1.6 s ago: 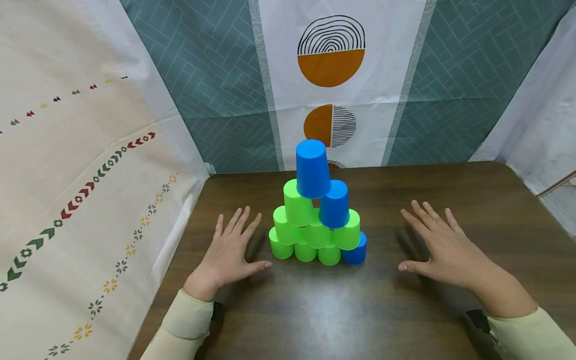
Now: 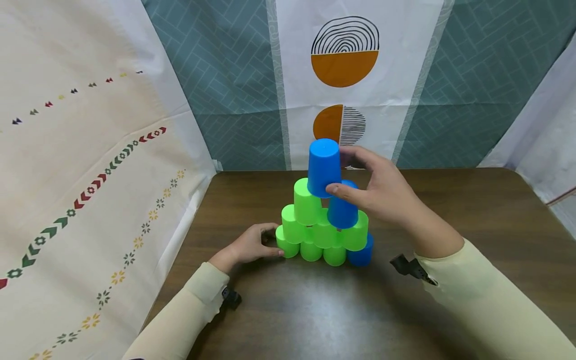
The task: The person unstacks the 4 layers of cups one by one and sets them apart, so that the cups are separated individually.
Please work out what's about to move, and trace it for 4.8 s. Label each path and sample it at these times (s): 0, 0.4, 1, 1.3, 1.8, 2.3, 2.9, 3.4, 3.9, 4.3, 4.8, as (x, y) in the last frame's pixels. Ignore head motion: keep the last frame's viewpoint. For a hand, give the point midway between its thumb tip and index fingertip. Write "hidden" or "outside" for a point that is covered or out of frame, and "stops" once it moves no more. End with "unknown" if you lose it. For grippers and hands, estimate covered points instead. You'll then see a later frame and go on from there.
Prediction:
blue plastic cup: (324, 167) (324, 166) (406, 145) (439, 167) (454, 186) (458, 194) (459, 197) (468, 197) stops
right hand: (328, 169) (324, 173) (402, 151) (438, 173) (456, 192) (461, 199) (462, 201) (463, 171) (391, 167) (351, 183) (338, 196)

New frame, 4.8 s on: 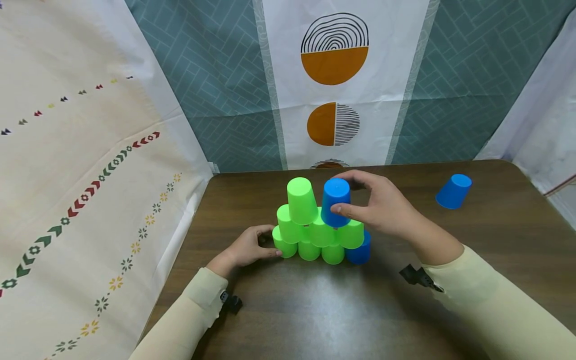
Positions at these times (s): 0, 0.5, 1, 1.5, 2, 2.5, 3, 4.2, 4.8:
blue plastic cup: (336, 202) (365, 182) (416, 174) (460, 176) (500, 182) (501, 198) (493, 206) (487, 209) hidden
right hand: (330, 195) (365, 172) (420, 167) (466, 167) (509, 170) (514, 191) (504, 200) (498, 195) (440, 182)

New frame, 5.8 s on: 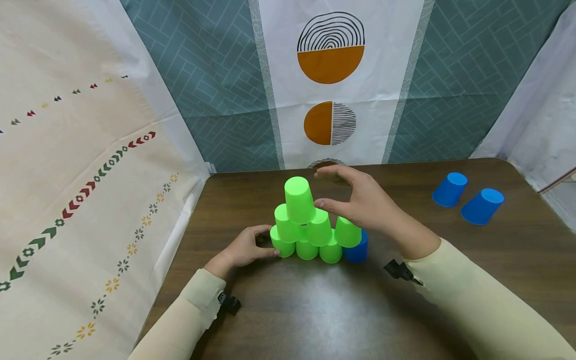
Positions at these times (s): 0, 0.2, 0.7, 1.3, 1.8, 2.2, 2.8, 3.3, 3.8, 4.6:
green plastic cup: (299, 200) (299, 200) (299, 199) (332, 177) (396, 178) (426, 196) (443, 213) (447, 215) stops
right hand: (314, 189) (303, 190) (294, 196) (331, 175) (397, 175) (428, 193) (448, 208) (454, 211) (451, 215) (451, 197)

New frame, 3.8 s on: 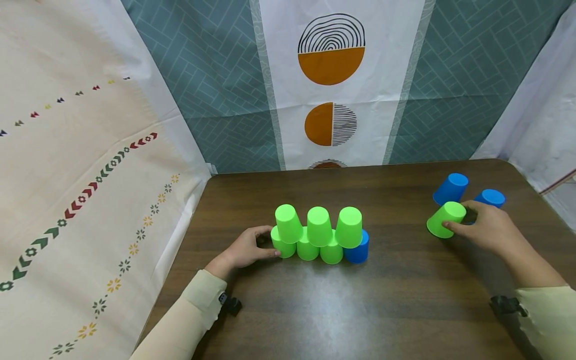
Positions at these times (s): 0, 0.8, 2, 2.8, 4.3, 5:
green plastic cup: (349, 227) (349, 227) (349, 227) (352, 221) (507, 231) (496, 241)
right hand: (452, 215) (452, 198) (352, 212) (351, 219) (507, 225) (504, 236)

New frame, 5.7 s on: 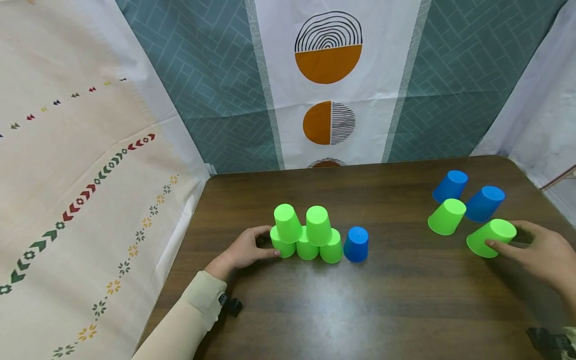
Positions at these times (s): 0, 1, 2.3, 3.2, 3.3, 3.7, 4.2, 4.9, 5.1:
green plastic cup: (319, 225) (319, 225) (319, 225) (318, 224) (318, 224) (325, 218) (366, 212) (418, 232) (425, 239)
right hand: (500, 234) (477, 205) (327, 215) (309, 222) (310, 223) (320, 216) (363, 206) (418, 226) (424, 233)

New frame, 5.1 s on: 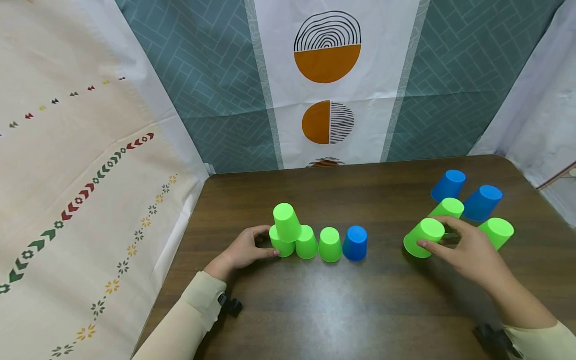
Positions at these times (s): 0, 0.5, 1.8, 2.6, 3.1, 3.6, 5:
green plastic cup: (423, 238) (431, 246) (441, 248) stops
green plastic cup: (287, 222) (287, 222) (287, 222) (287, 222) (287, 222) (287, 222) (309, 214)
right hand: (423, 232) (431, 240) (439, 243) (415, 210) (328, 207) (282, 213) (304, 209)

